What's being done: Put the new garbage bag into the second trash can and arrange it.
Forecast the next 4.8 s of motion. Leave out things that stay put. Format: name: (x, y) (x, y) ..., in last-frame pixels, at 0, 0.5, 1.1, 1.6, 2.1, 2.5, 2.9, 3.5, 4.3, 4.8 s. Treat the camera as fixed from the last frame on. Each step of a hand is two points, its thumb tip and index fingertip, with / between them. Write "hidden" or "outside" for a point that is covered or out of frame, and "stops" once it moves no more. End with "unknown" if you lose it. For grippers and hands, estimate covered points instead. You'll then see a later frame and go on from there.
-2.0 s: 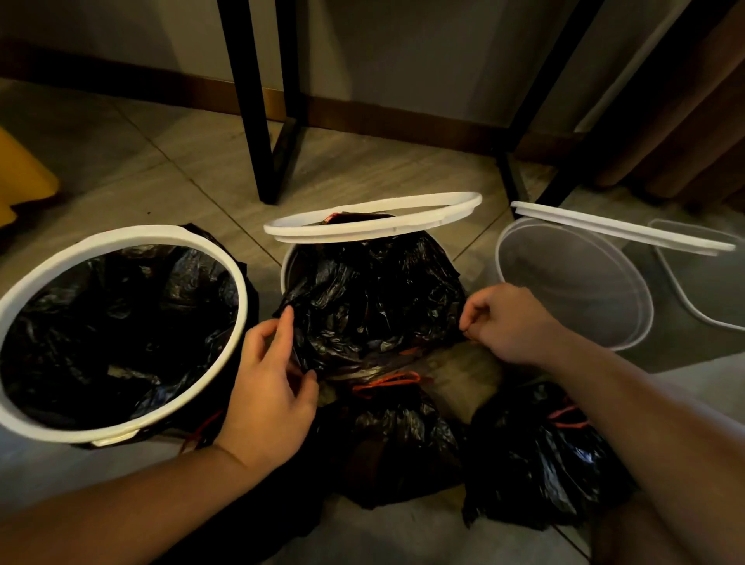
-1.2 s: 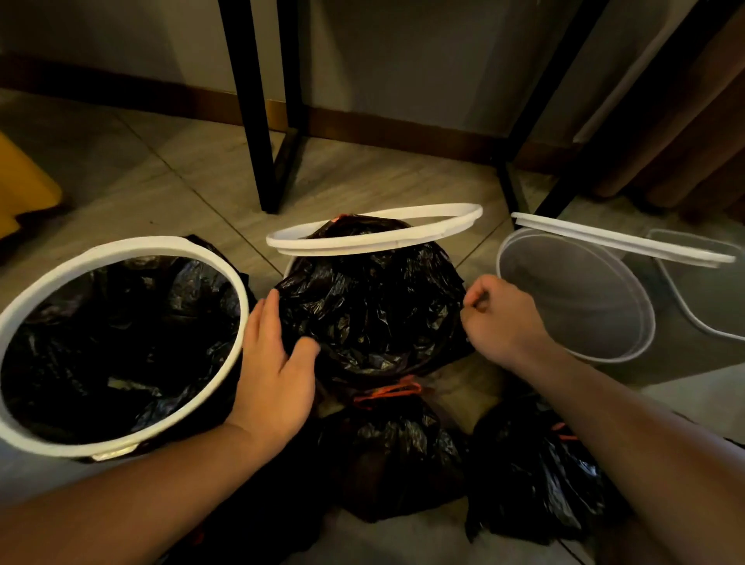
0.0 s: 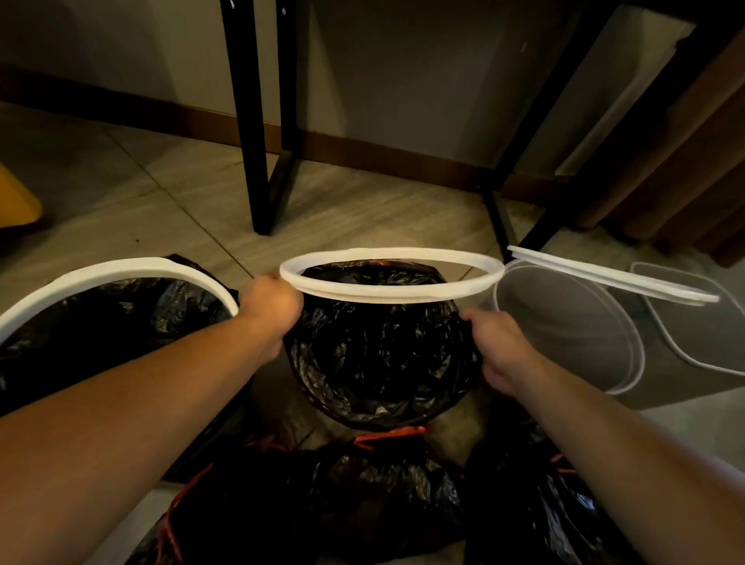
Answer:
black garbage bag: (382, 347) (373, 338) (380, 342) (378, 352) (373, 351) (376, 347) (377, 333) (377, 331) (377, 336) (383, 311)
white trash can rim ring: (391, 275) (373, 246) (371, 193) (360, 171) (359, 178) (359, 178) (359, 178) (386, 306) (378, 336) (374, 332)
left hand: (296, 281)/(294, 284) (300, 253)/(305, 267) (321, 261)/(333, 261) (308, 264)/(317, 275) (305, 281)/(313, 290) (298, 324)/(308, 289) (316, 307)/(320, 267) (272, 282)/(320, 296) (309, 330)/(308, 290) (336, 347)/(292, 281)
right hand: (452, 319)/(442, 321) (417, 292)/(414, 278) (406, 254)/(401, 257) (398, 278)/(390, 280) (449, 296)/(441, 306) (437, 346)/(434, 334) (444, 303)/(454, 294) (447, 326)/(443, 300) (421, 378)/(429, 343) (343, 362)/(344, 355)

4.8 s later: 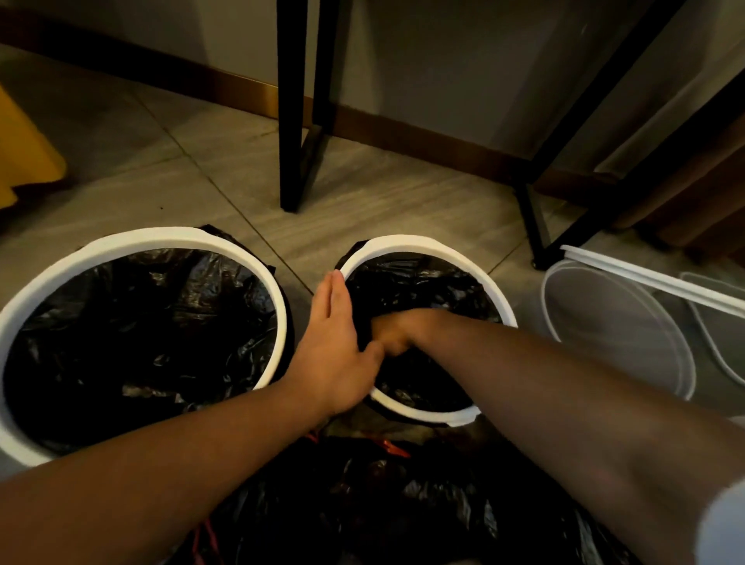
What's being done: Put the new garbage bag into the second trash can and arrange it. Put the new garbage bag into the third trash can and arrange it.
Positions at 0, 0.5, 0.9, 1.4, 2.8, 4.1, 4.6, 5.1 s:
black garbage bag: (419, 303) (423, 309) (421, 343) (407, 329) (463, 310) stops
left hand: (380, 340)/(337, 266) (372, 334)/(338, 264) (346, 322)/(344, 269) (344, 313)/(340, 291) (344, 327)/(310, 270) outside outside outside/(645, 54)
right hand: (377, 353)/(375, 345) (403, 362)/(396, 363) (387, 337)/(391, 330) (408, 367)/(412, 361) (459, 343)/(459, 344) outside outside outside

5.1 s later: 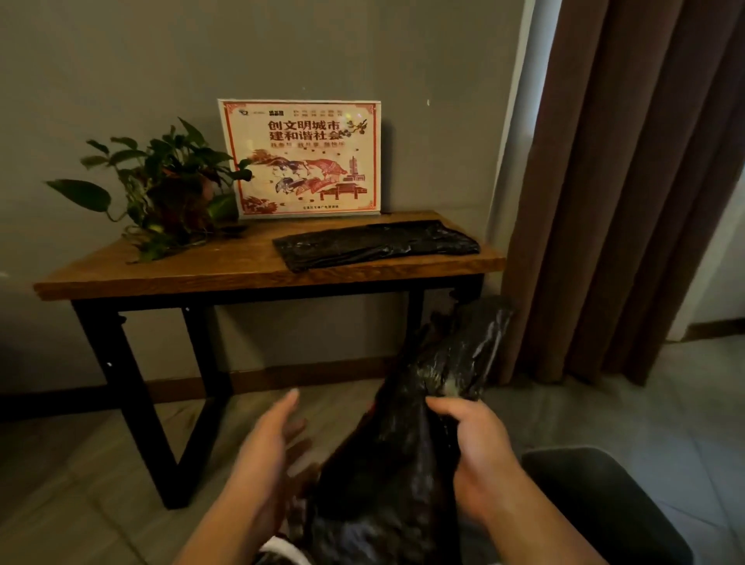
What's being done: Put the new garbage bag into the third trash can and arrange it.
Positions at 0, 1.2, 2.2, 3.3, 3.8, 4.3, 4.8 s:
black garbage bag: (402, 448) (431, 541) outside outside outside outside outside
left hand: (296, 384)/(307, 404) (410, 507)/(408, 477) (337, 434)/(350, 434) (258, 486)/(281, 513) (252, 549)/outside outside outside
right hand: (419, 406)/(415, 390) (471, 520)/(462, 538) outside/(478, 471) (494, 531)/(475, 556) (500, 564)/outside (493, 543)/(479, 559) (494, 541)/(482, 542)

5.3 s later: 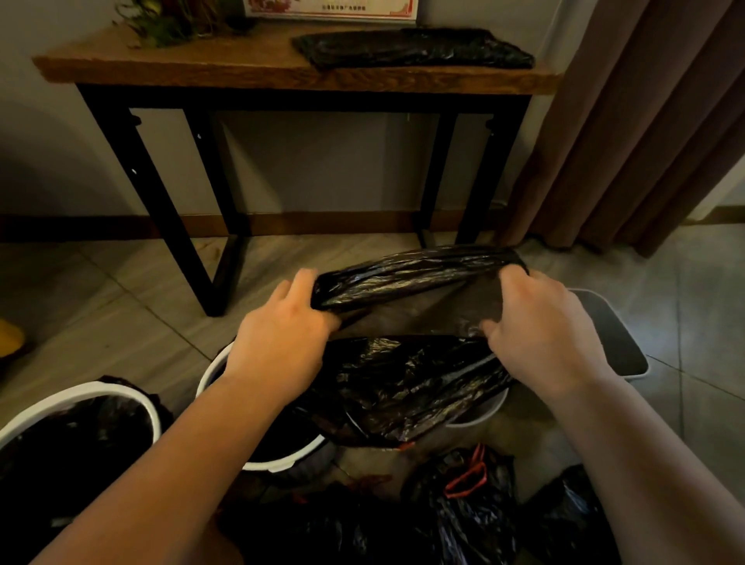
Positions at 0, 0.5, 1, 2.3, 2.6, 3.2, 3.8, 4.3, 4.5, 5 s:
black garbage bag: (407, 350) (399, 346) (393, 352) (425, 408) (438, 404) (454, 395) (432, 385) (453, 366) (455, 371) (439, 387)
left hand: (312, 350)/(326, 334) (301, 352)/(309, 321) (294, 356)/(289, 331) (299, 404)/(332, 382) (335, 416)/(372, 381) (433, 389)/(433, 339) (418, 392)/(415, 383) (409, 366)/(421, 352) (404, 367)/(415, 346) (419, 371)/(434, 373)
right hand: (494, 315)/(499, 306) (479, 301)/(500, 310) (499, 305)/(507, 321) (532, 411)/(567, 410) (556, 411)/(560, 409) (481, 376)/(473, 354) (449, 385)/(449, 382) (476, 356)/(478, 333) (499, 360)/(509, 333) (465, 363)/(460, 357)

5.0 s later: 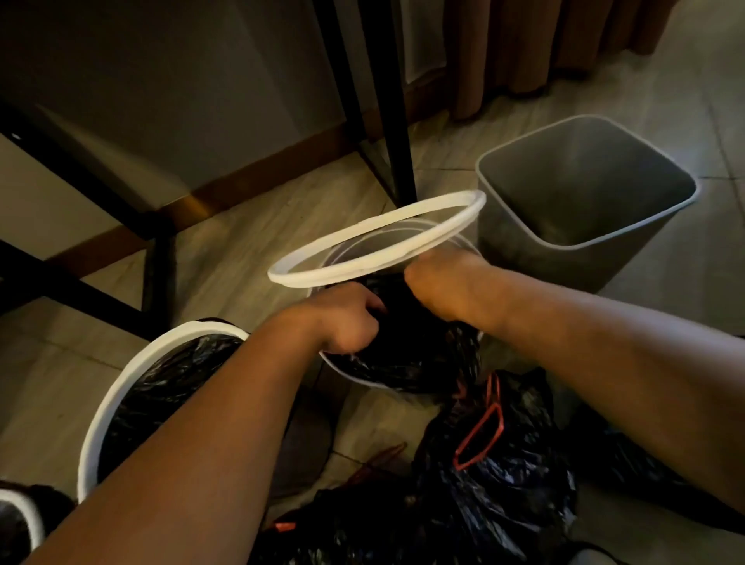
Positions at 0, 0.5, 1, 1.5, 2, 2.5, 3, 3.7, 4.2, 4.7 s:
black garbage bag: (402, 332) (410, 314) (405, 311) (399, 307) (397, 315) (400, 321) (400, 318) (408, 323) (417, 318) (399, 320)
white trash can rim ring: (377, 239) (377, 239) (377, 239) (377, 239) (377, 239) (377, 239) (377, 239) (377, 239) (360, 124) (366, 127)
left hand: (362, 323)/(388, 316) (334, 340)/(340, 308) (337, 342)/(333, 315) (331, 340)/(310, 310) (337, 374)/(296, 349) (367, 405)/(310, 353) (318, 350)/(312, 326) (357, 308)/(344, 273) (362, 326)/(347, 284) (334, 275)/(328, 265)
right hand: (427, 285)/(421, 279) (474, 278)/(464, 246) (486, 266)/(499, 240) (480, 265)/(482, 236) (497, 315)/(500, 264) (498, 334)/(505, 322) (484, 259)/(474, 230) (436, 236)/(441, 224) (453, 218)/(433, 204) (445, 225)/(452, 244)

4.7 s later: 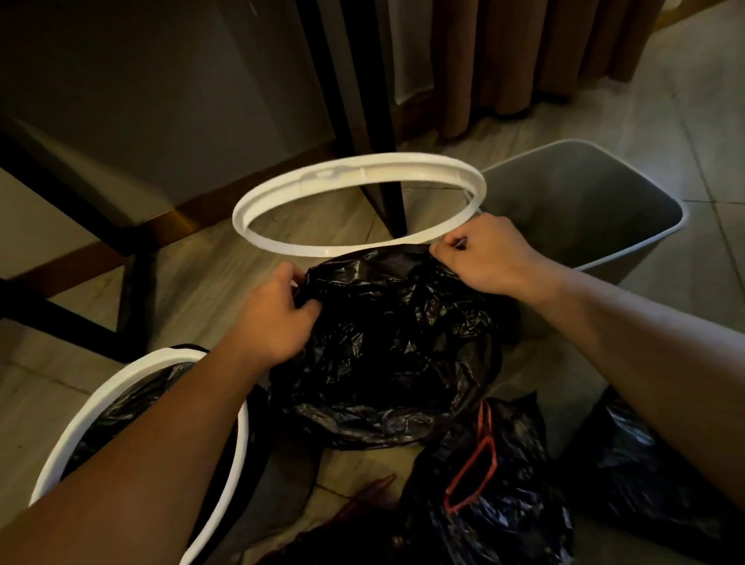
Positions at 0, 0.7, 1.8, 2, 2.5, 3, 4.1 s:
white trash can rim ring: (360, 205) (360, 205) (360, 205) (360, 205) (360, 205) (360, 205) (390, 310)
left hand: (318, 300)/(311, 289) (321, 287)/(317, 278) (334, 283)/(335, 292) (283, 281)/(289, 286) (286, 333)/(293, 331) (282, 351)/(309, 349) (300, 349)/(301, 320)
right hand: (433, 249)/(441, 268) (435, 244)/(424, 248) (411, 257)/(412, 251) (435, 241)/(430, 236) (452, 281)/(451, 272) (494, 277)/(478, 278) (488, 301)/(470, 261)

